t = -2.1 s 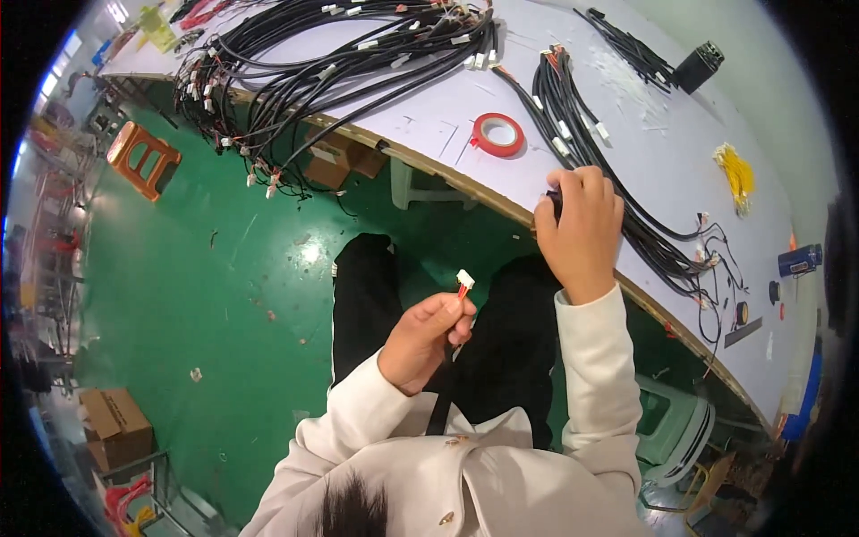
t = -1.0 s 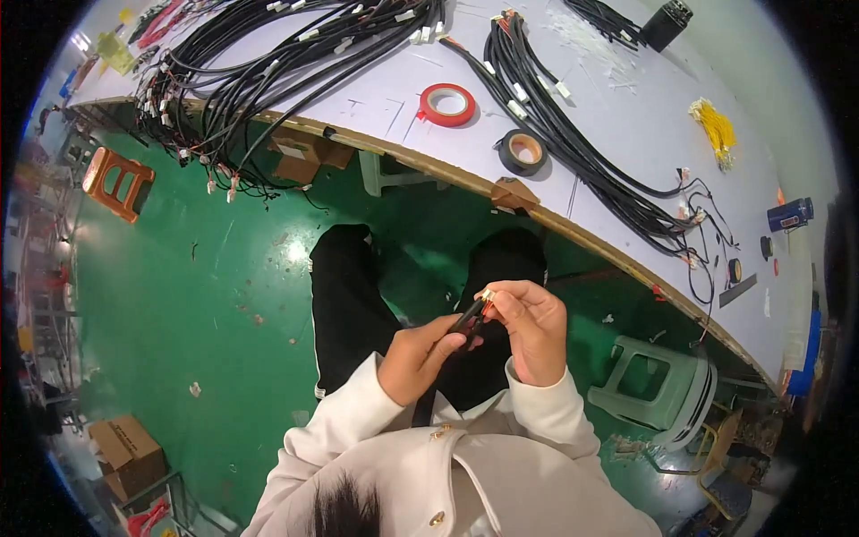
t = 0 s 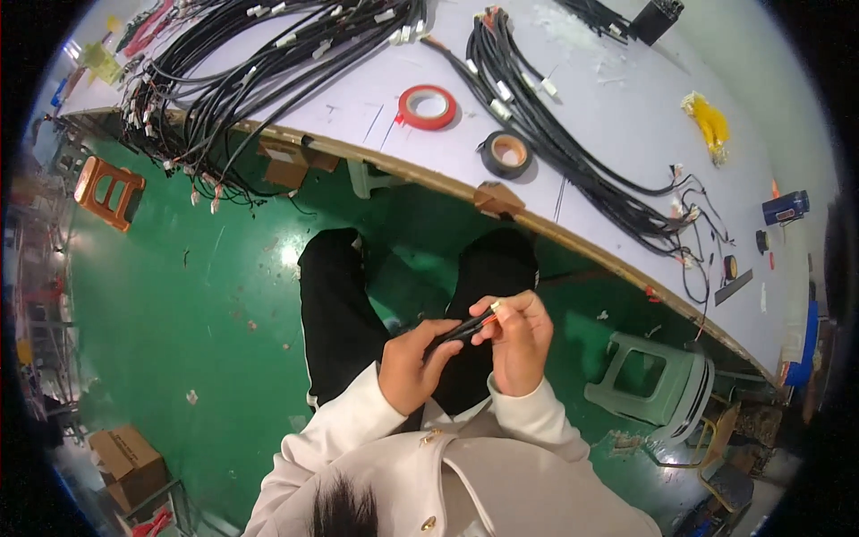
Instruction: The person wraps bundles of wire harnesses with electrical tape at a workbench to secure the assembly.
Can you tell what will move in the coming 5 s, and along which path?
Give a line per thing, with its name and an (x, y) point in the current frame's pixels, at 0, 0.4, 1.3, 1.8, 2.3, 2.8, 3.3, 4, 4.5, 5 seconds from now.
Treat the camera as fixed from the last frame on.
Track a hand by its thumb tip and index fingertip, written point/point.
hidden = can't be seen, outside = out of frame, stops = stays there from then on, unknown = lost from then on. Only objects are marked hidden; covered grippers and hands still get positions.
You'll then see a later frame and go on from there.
black wire harness with white connectors: (456, 332) (424, 313) (441, 333) (462, 358) (458, 359) (456, 357) (453, 355) (444, 331) (439, 337) (442, 349)
red tape roll: (427, 106) (427, 106) (486, 332) (458, 340) (463, 346) (466, 346) (465, 348) (461, 364) (456, 341) (472, 331)
left hand: (457, 345)/(456, 329) (420, 327)/(421, 313) (436, 351)/(417, 293) (461, 370)/(450, 309) (455, 374)/(437, 309) (453, 371)/(436, 305) (453, 365)/(437, 315) (431, 347)/(434, 333) (430, 351)/(427, 337) (439, 366)/(438, 356)
right hand: (505, 307)/(503, 308) (465, 177)/(467, 135) (498, 320)/(469, 311) (472, 338)/(448, 321) (471, 379)/(459, 331) (472, 384)/(462, 337) (470, 386)/(461, 340) (464, 389)/(452, 344) (460, 376)/(469, 340) (465, 359)/(470, 342)

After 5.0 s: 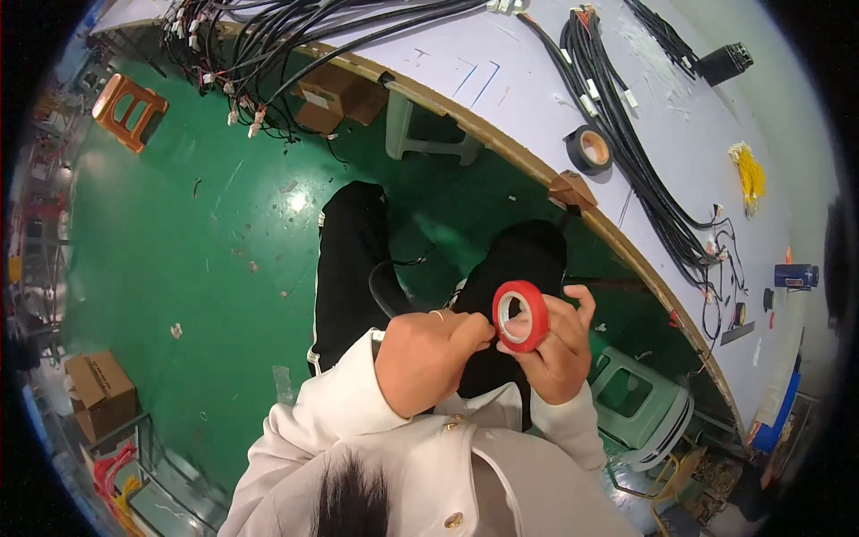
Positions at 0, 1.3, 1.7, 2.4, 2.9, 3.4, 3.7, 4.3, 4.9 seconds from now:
black wire harness with white connectors: (483, 329) (494, 333) (490, 291) (455, 256) (432, 259) (441, 197) (427, 227) (435, 220) (513, 271)
red tape roll: (519, 317) (502, 334) (494, 302) hidden hidden (534, 87) stops
left hand: (475, 346)/(480, 337) (478, 346)/(499, 319) (477, 303)/(492, 277) (436, 261)/(442, 250) (430, 277)/(439, 258) (444, 210)/(443, 209) (429, 234)/(423, 231) (421, 217)/(447, 208) (506, 274)/(525, 246)
right hand: (502, 344)/(514, 327) (518, 348)/(503, 280) (481, 306)/(475, 294) (450, 318)/(447, 313) (509, 81)/(515, 77) (552, 88)/(564, 58) (633, 178)/(630, 174) (632, 78)/(629, 82) (556, 291)/(560, 288)

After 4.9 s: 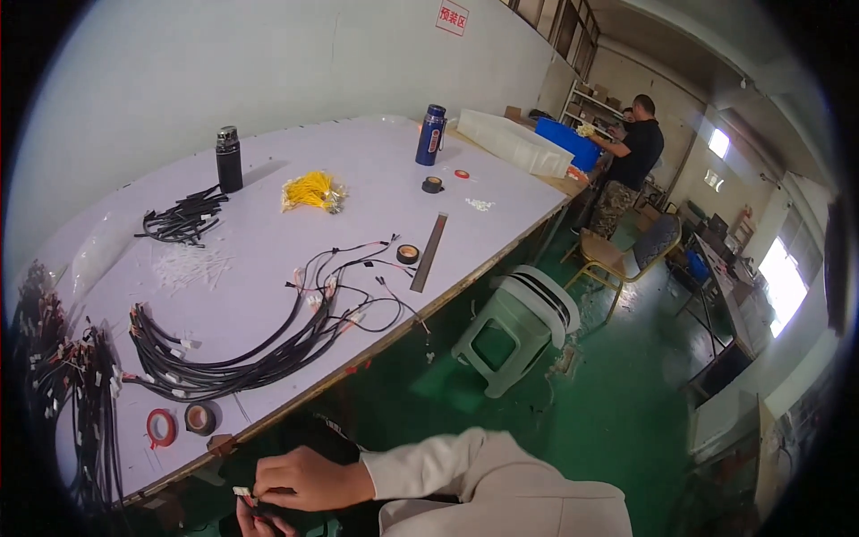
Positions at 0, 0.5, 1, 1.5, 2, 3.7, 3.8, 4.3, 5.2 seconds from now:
black wire harness with white connectors: (256, 510) outside (289, 525) (291, 524) (291, 522) (311, 529) (321, 533) (345, 536) (355, 527)
white zip tie: hidden hidden (295, 521) (300, 521) (300, 520) (304, 525) (315, 528) (333, 529) hidden
left hand: (252, 519)/(247, 493) outside/(262, 533) (292, 534)/(288, 520) (297, 533)/(292, 522) (296, 531)/(290, 521) (308, 533)/(304, 523) (323, 536)/(321, 527) outside/(343, 530) (350, 536)/(347, 530)
right hand: (268, 498)/(267, 494) (290, 533)/(288, 529) (306, 522)/(307, 523) (310, 519)/(316, 520) (313, 521)/(313, 519) (297, 491)/(299, 488) (305, 518)/(305, 518) (312, 514)/(317, 515) (325, 511)/(332, 515)

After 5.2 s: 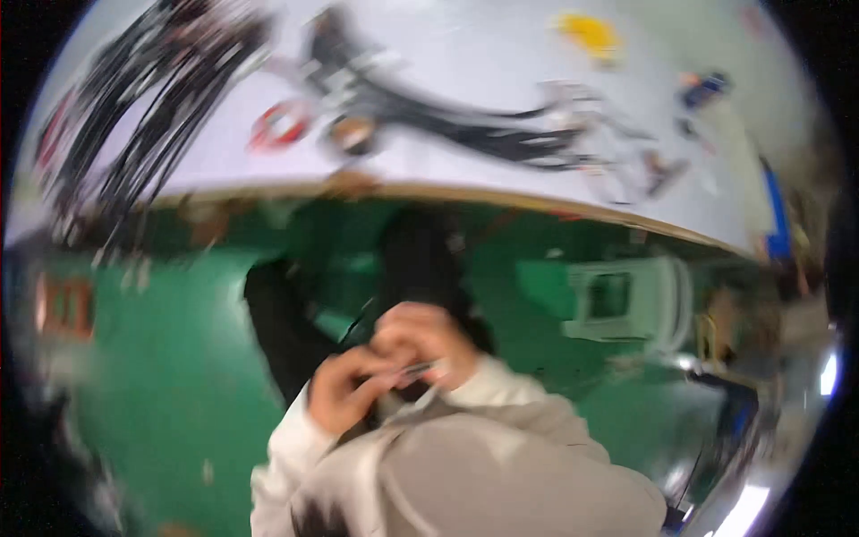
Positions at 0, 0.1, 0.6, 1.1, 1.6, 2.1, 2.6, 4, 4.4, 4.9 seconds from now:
black wire harness with white connectors: (400, 375) (377, 372) (360, 360) (387, 383) (373, 374) (366, 384) (320, 363) (342, 405) (348, 398) (246, 350)
left hand: (387, 380)/(388, 371) (367, 378)/(365, 371) (354, 369)/(351, 352) (355, 389)/(356, 380) (358, 381)/(356, 370) (352, 387)/(353, 376) (316, 368)/(312, 367) (336, 406)/(339, 392) (338, 397)/(339, 382) (183, 341)/(165, 317)
right hand: (384, 337)/(387, 346) (368, 355)/(371, 355) (366, 326)/(355, 330) (345, 350)/(339, 351) (345, 331)/(345, 335) (335, 343)/(335, 344) (342, 324)/(326, 322) (344, 382)/(340, 374) (340, 361)/(338, 358) (296, 367)/(279, 342)

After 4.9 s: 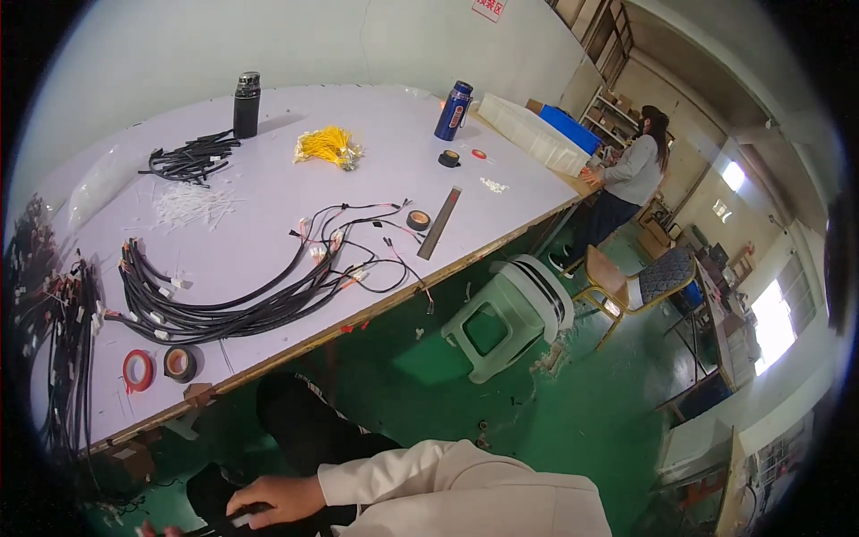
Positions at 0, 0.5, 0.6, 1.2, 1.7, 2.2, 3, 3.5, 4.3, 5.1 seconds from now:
black wire harness with white connectors: (215, 528) (264, 495) (268, 509) (287, 503) (286, 506) (288, 502) (279, 505) (264, 507) (287, 492) (290, 500)
left hand: (168, 534)/(147, 521) outside outside (287, 511)/(286, 501) (279, 512)/(288, 516) (284, 510)/(290, 506) (277, 513)/(285, 516) (259, 512)/(271, 518) (281, 498)/(299, 503) (290, 504)/(293, 490)
right hand: (255, 526)/(234, 514) (287, 469)/(281, 460) (288, 483)/(285, 475) (299, 501)/(299, 497) (302, 493)/(303, 487) (303, 492)/(303, 485) (319, 422)/(324, 414) (351, 380)/(355, 376) (362, 354)/(354, 347) (296, 490)/(292, 484)

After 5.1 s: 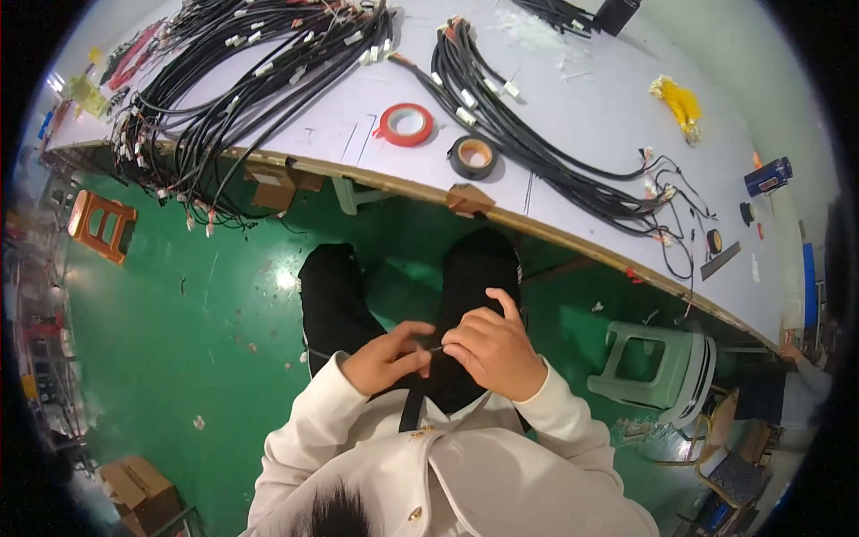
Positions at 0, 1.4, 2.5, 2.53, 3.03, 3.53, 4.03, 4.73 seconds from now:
black wire harness with white connectors: (432, 350) (436, 327) (458, 367) (458, 367) (456, 369) (456, 360) (461, 345) (455, 361)
black tape roll: (472, 157) (493, 336) (462, 358) (462, 359) (472, 363) (479, 370) (476, 369) (472, 357)
left hand: (426, 353)/(438, 342) (432, 341)/(428, 297) (451, 371)/(449, 321) (452, 373)/(450, 322) (454, 372)/(454, 329) (453, 370)/(460, 353) (443, 352)/(451, 340) (456, 370)/(451, 362)
right hand: (452, 350)/(456, 342) (513, 328)/(478, 321) (475, 372)/(448, 341) (471, 375)/(449, 340) (473, 384)/(464, 339) (481, 386)/(473, 341) (487, 384)/(468, 389) (465, 380)/(464, 326)

